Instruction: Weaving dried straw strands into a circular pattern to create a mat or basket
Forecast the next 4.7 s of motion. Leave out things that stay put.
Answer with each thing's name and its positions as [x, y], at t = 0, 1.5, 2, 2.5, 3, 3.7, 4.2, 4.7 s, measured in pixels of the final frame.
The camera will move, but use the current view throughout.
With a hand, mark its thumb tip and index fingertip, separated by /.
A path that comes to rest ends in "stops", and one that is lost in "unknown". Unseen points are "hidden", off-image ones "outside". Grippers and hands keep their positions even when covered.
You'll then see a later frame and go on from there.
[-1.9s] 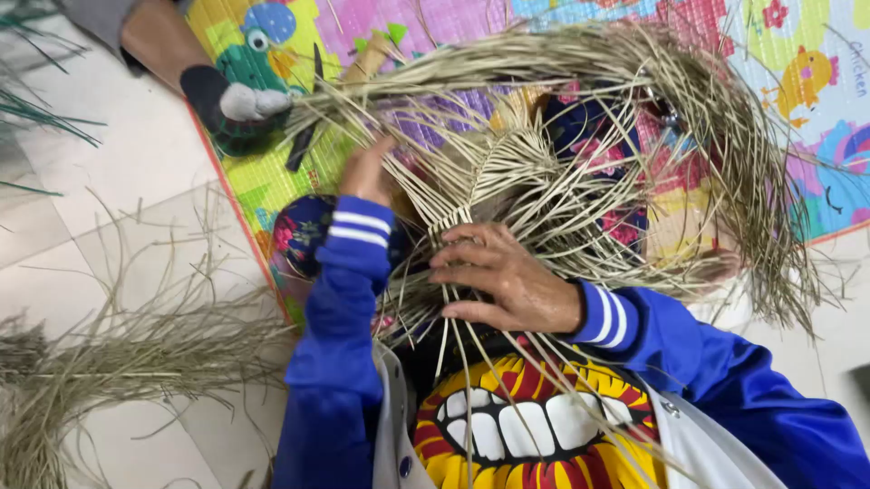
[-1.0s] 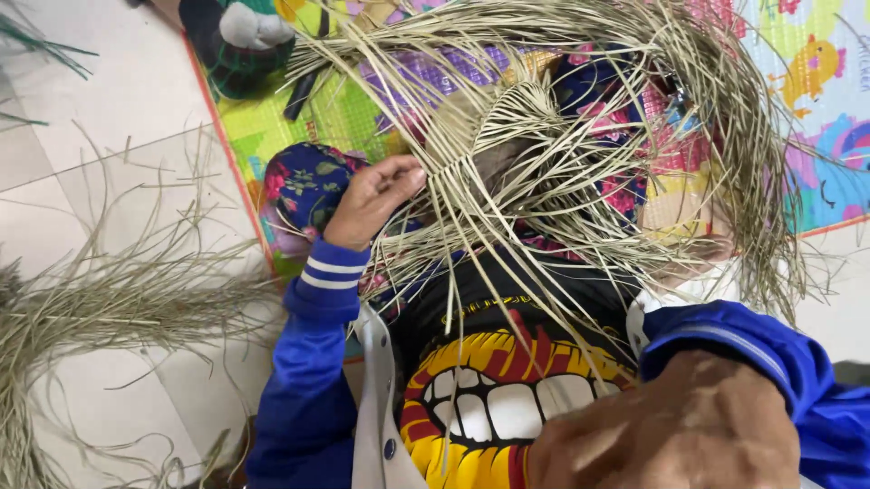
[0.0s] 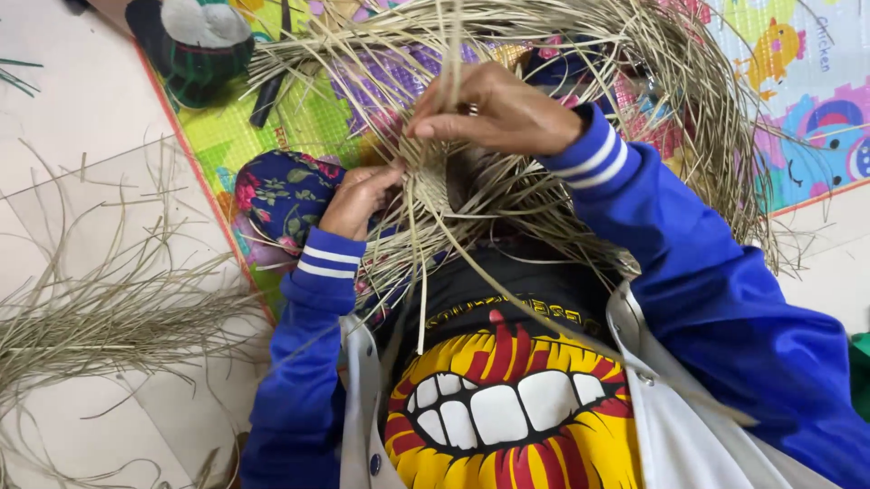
partly woven straw basket: [455, 163] [512, 138] [494, 121] [458, 123] [461, 153] [447, 167] [467, 150] [471, 152]
left hand: [394, 167]/[405, 183] [449, 145]/[435, 143] [438, 153]/[435, 148] [441, 159]/[438, 136] [429, 164]/[432, 165] [396, 192]/[397, 175] [423, 205]/[398, 178] [440, 182]/[446, 181]
right hand: [422, 134]/[419, 132] [467, 230]/[437, 225] [470, 171]/[457, 152] [447, 159]/[446, 149] [399, 226]/[383, 224] [348, 279]/[340, 276] [355, 310]/[340, 306] [433, 140]/[436, 131]

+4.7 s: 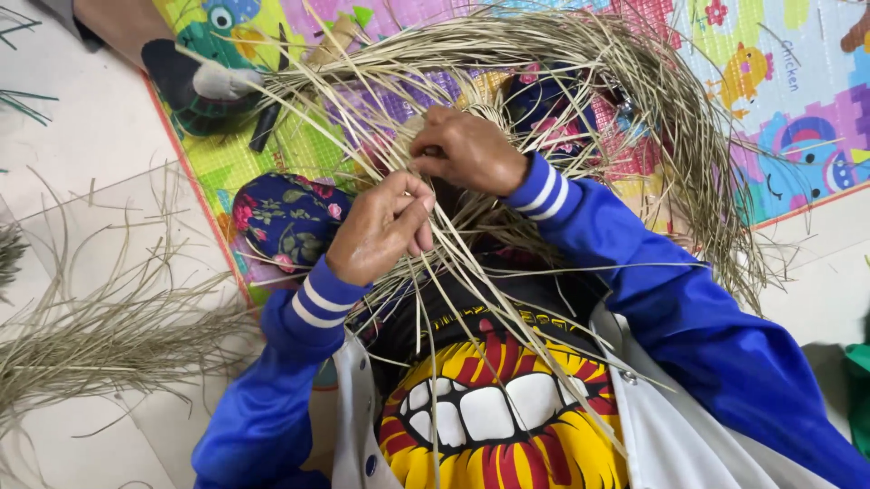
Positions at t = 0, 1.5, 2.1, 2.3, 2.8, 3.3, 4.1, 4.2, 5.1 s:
partly woven straw basket: [449, 170] [443, 173] [439, 171] [453, 158] [459, 150] [450, 151] [445, 159] stops
left hand: [425, 202]/[431, 201] [393, 209]/[396, 205] [398, 206]/[399, 198] [397, 201]/[401, 197] [400, 199]/[405, 195] [396, 202]/[395, 181] [398, 203]/[392, 186] [400, 203]/[393, 185] [407, 194]/[408, 186]
right hand: [419, 164]/[422, 155] [423, 185]/[422, 177] [434, 221]/[417, 198] [420, 210]/[410, 197] [416, 204]/[411, 195] [423, 193]/[402, 181] [408, 216]/[407, 213] [408, 213]/[410, 213] [417, 218]/[407, 213]

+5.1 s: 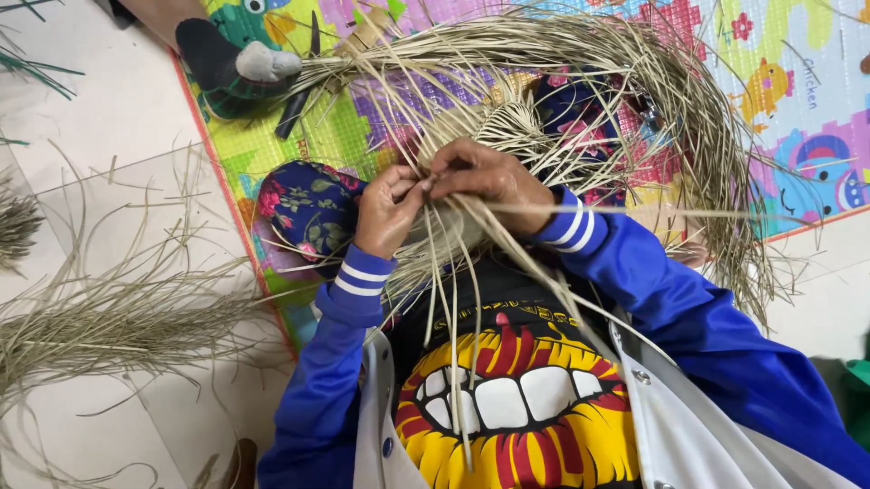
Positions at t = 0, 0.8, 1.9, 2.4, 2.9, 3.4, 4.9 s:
left hand: [428, 183]/[429, 175] [436, 184]/[441, 187] [431, 179]/[433, 180] [430, 188]/[430, 178] [449, 189]/[452, 183] [435, 186]/[432, 181] [445, 180]/[447, 170]
right hand: [440, 203]/[432, 198] [428, 179]/[430, 172] [445, 199]/[451, 195] [431, 174]/[441, 154] [443, 181]/[446, 178] [441, 187]/[446, 178] [439, 195]/[452, 185]

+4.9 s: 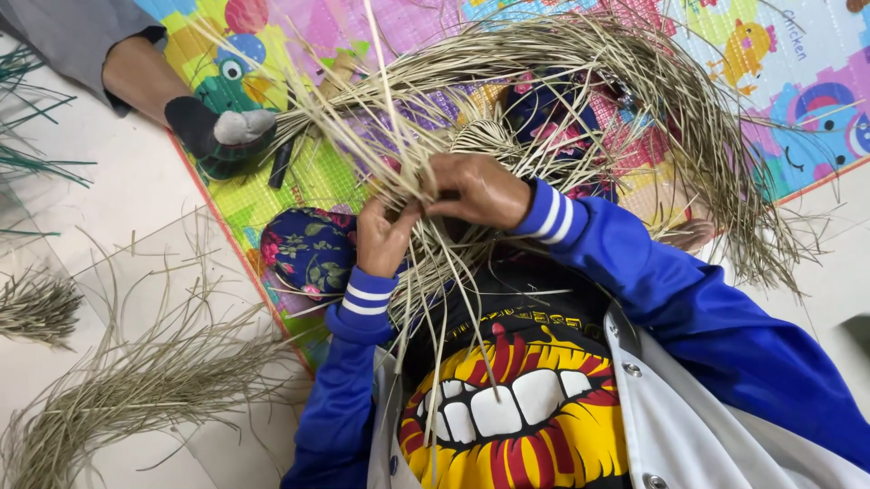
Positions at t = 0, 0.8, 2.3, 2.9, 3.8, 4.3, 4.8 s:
left hand: [424, 199]/[425, 190] [423, 204]/[419, 191] [431, 196]/[421, 186] [436, 188]/[425, 191] [428, 196]/[418, 196] [438, 183]/[433, 186] [418, 185]/[396, 181]
right hand: [418, 215]/[430, 204] [420, 197]/[430, 185] [427, 177]/[427, 173] [461, 160]/[448, 197] [449, 185]/[448, 177] [424, 150]/[431, 150] unknown

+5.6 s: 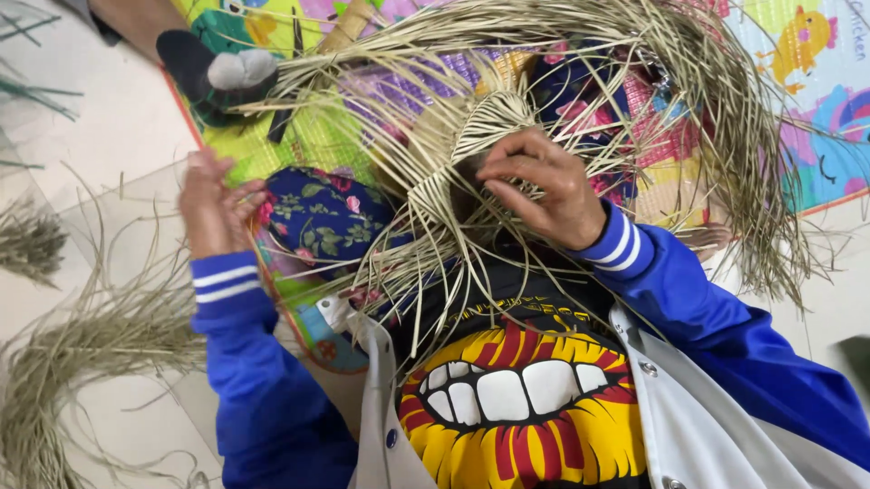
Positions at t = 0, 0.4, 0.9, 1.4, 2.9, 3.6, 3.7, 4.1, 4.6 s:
left hand: [199, 158]/[211, 154] [405, 184]/[405, 184] [413, 164]/[410, 199] [438, 167]/[435, 183] [349, 186]/[332, 177] [353, 190]/[337, 179] [353, 190]/[338, 180] [364, 190]/[346, 179] [452, 178]/[428, 192]
right hand: [489, 184]/[484, 176] [431, 278]/[414, 281] [551, 238]/[526, 253] [471, 205]/[479, 197] [469, 185]/[464, 201] [467, 192]/[469, 198] [464, 195]/[467, 200] [466, 199]/[471, 200] [469, 198]/[474, 198]

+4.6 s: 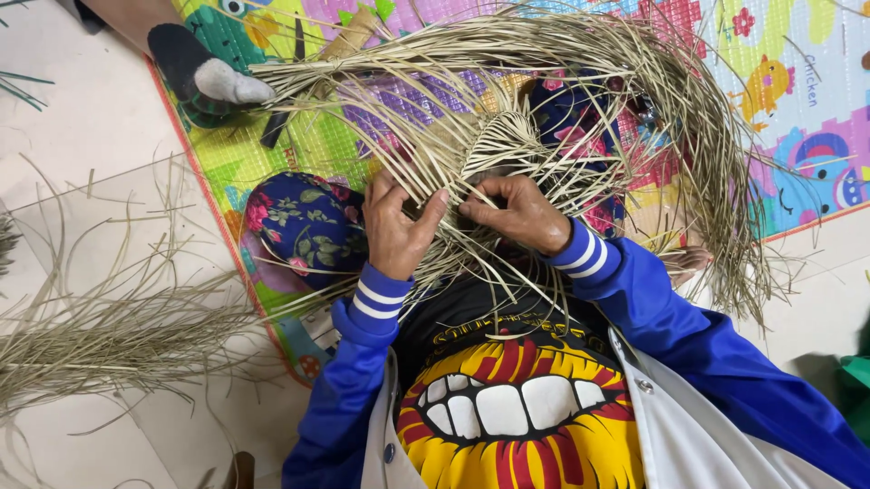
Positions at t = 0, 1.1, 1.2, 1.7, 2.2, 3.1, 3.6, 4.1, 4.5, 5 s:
left hand: [453, 192]/[426, 204] [406, 197]/[417, 209] [414, 205]/[415, 215] [416, 206]/[418, 200] [418, 206]/[419, 198] [419, 210]/[422, 203] [424, 212]/[418, 212] [409, 204]/[404, 212] [408, 204]/[408, 207] [402, 199]/[402, 196]
right hand: [466, 213]/[470, 214] [459, 223]/[471, 193] [460, 223]/[465, 174] [446, 231]/[450, 218] [448, 230]/[445, 219] [431, 212]/[434, 203] [423, 180]/[425, 201] [434, 280]/[425, 256] [419, 267]/[403, 253] [415, 244]/[399, 233]

